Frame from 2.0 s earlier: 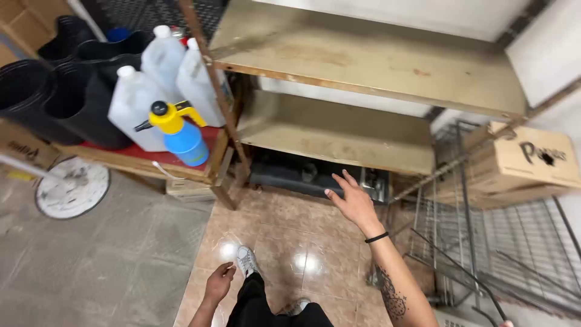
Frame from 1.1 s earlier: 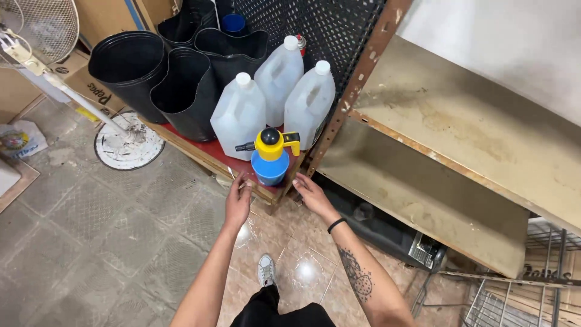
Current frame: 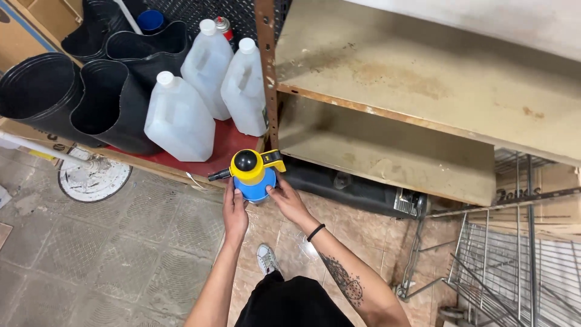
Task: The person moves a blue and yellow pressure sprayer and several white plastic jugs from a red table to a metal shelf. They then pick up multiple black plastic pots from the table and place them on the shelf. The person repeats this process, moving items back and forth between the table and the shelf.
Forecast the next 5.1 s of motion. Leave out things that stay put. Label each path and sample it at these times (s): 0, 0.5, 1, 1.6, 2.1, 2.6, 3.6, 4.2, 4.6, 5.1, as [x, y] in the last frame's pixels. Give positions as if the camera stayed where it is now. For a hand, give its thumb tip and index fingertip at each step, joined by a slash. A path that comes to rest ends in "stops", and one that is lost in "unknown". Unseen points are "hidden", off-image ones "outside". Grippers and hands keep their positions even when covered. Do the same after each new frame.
blue and yellow pressure sprayer: [251, 178] [309, 181] [328, 153] [333, 134] [329, 126] stops
white plastic jug: [178, 120] [178, 120] [178, 120] [178, 120] [178, 120] [178, 120] [178, 120] [184, 126] [233, 156] [328, 185]
left hand: [236, 190]/[230, 176] [290, 190]/[285, 174] [312, 157]/[308, 143] [320, 133]/[317, 121] [312, 150]/[305, 137] [233, 189]/[227, 180] [144, 140]/[146, 132] [161, 147]/[162, 138] [215, 185]/[211, 173] [305, 211]/[299, 195]
right hand: [265, 183]/[275, 169] [321, 190]/[327, 180] [337, 160]/[343, 156] [343, 135]/[348, 136] [334, 153]/[341, 147] [295, 191]/[297, 176] [194, 133]/[207, 124] [203, 135]/[210, 125] [259, 168]/[260, 153] [356, 213]/[355, 195]

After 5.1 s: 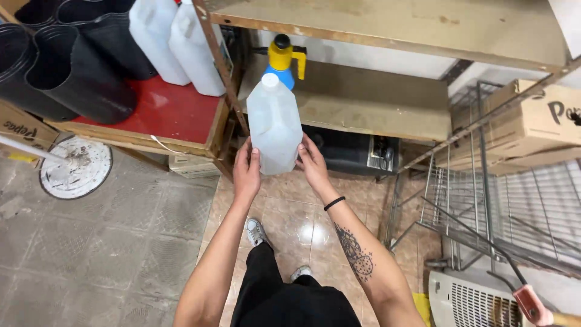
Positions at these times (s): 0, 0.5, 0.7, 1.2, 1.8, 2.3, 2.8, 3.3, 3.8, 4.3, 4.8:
white plastic jug: [274, 125] [333, 118] [334, 110] [336, 94] [335, 88] stops
white plastic jug: [195, 50] [195, 50] [195, 50] [195, 50] [195, 50] [195, 50] [195, 50] [195, 50] [203, 44] [191, 57] [218, 117]
left hand: [253, 150]/[249, 138] [312, 128]/[307, 120] [314, 119]/[311, 112] [320, 96]/[315, 91] [299, 116]/[296, 106] [238, 139]/[237, 131] [189, 122]/[191, 116] [173, 74]/[176, 70] [183, 62]/[186, 58] [175, 79]/[176, 73] [198, 143]/[195, 132]
right hand: [299, 144]/[301, 132] [351, 136]/[355, 129] [351, 127]/[355, 122] [352, 103]/[355, 100] [344, 118]/[345, 117] [302, 140]/[293, 138] [250, 120]/[246, 118] [207, 79]/[217, 73] [208, 58]/[224, 52] [206, 70]/[216, 63] [243, 135]/[247, 122]

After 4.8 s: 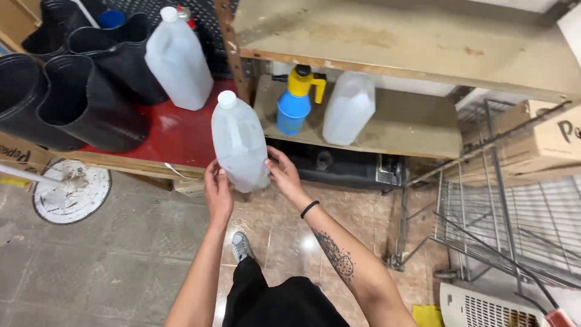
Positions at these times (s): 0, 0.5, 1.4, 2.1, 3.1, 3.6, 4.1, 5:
white plastic jug: [240, 143] [345, 180] [420, 130] [421, 119] [416, 117] stops
left hand: [220, 170]/[216, 159] [324, 200]/[318, 185] [393, 146]/[388, 133] [400, 130]/[389, 117] [280, 183]/[276, 171] [199, 156]/[192, 147] [157, 95]/[155, 86] [170, 88]/[171, 81]
right hand: [265, 160]/[267, 146] [363, 200]/[365, 186] [432, 151]/[435, 142] [433, 135]/[437, 130] [340, 177]/[335, 166] [263, 143]/[261, 134] [204, 94]/[208, 86] [199, 77]/[209, 69]

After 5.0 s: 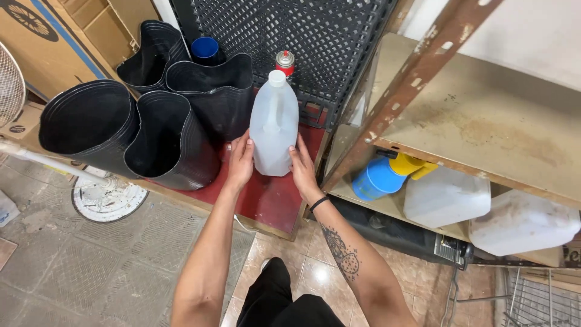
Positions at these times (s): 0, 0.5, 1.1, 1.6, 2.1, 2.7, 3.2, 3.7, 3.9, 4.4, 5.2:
white plastic jug: [274, 124] [296, 199] [409, 292] outside outside outside outside outside stops
left hand: [249, 141]/[250, 130] [276, 234]/[268, 210] outside/[378, 301] outside/[493, 321] [544, 306]/[543, 283] [547, 261]/[546, 242] [554, 253]/[551, 232] [524, 295]/[524, 276] [496, 308]/[499, 290] [380, 302]/[383, 285] [182, 253]/[175, 240]
right hand: [290, 143]/[299, 131] [327, 232]/[327, 206] outside/[437, 306] outside outside outside outside [579, 324]/outside outside/[563, 320] [467, 320]/[463, 299] [267, 220]/[260, 206]

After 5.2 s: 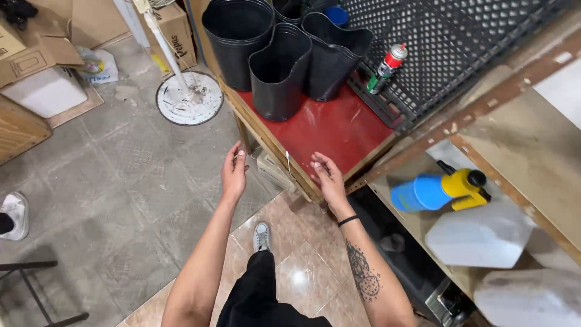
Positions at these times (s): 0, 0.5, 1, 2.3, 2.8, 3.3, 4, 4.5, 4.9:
dented black plastic pot: [279, 72] [279, 72] [281, 72] [478, 107] outside [576, 137] outside stops
left hand: [241, 152]/[240, 141] [241, 102]/[243, 94] [249, 90]/[256, 86] [402, 194]/[397, 145] [500, 214]/[518, 167] [501, 178]/[517, 138] [496, 164]/[509, 127] [340, 181]/[337, 156] [255, 172]/[244, 154]
right hand: [315, 164]/[315, 152] [302, 110]/[304, 104] [298, 96]/[303, 93] [467, 211]/[509, 177] [551, 245]/outside [554, 211]/outside [550, 196]/outside [418, 213]/[434, 189] [337, 185]/[342, 162]

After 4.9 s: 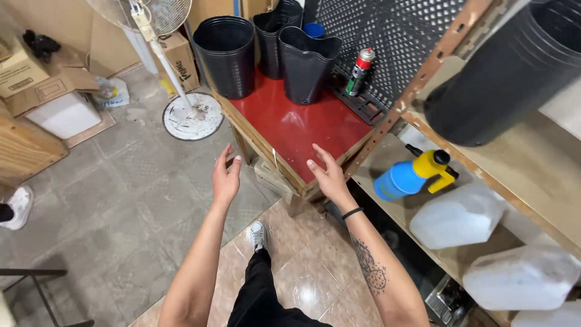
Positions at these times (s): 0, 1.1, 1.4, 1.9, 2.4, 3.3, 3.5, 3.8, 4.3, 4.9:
round black plastic pot: [225, 55] [225, 55] [234, 60] [234, 51] [243, 53] [543, 147] outside outside outside outside
left hand: [238, 158]/[229, 144] [208, 87]/[205, 83] [210, 88]/[208, 84] [215, 90]/[210, 81] [231, 108]/[214, 87] [415, 185]/[407, 127] [491, 213]/[494, 159] [547, 248]/[551, 186] [540, 212]/[544, 152] [557, 179]/[549, 129]
right hand: [307, 162]/[313, 144] [265, 79]/[265, 80] [263, 80]/[264, 81] [267, 77]/[270, 76] [282, 91]/[287, 76] [503, 232]/[573, 208] [560, 273]/outside outside outside outside

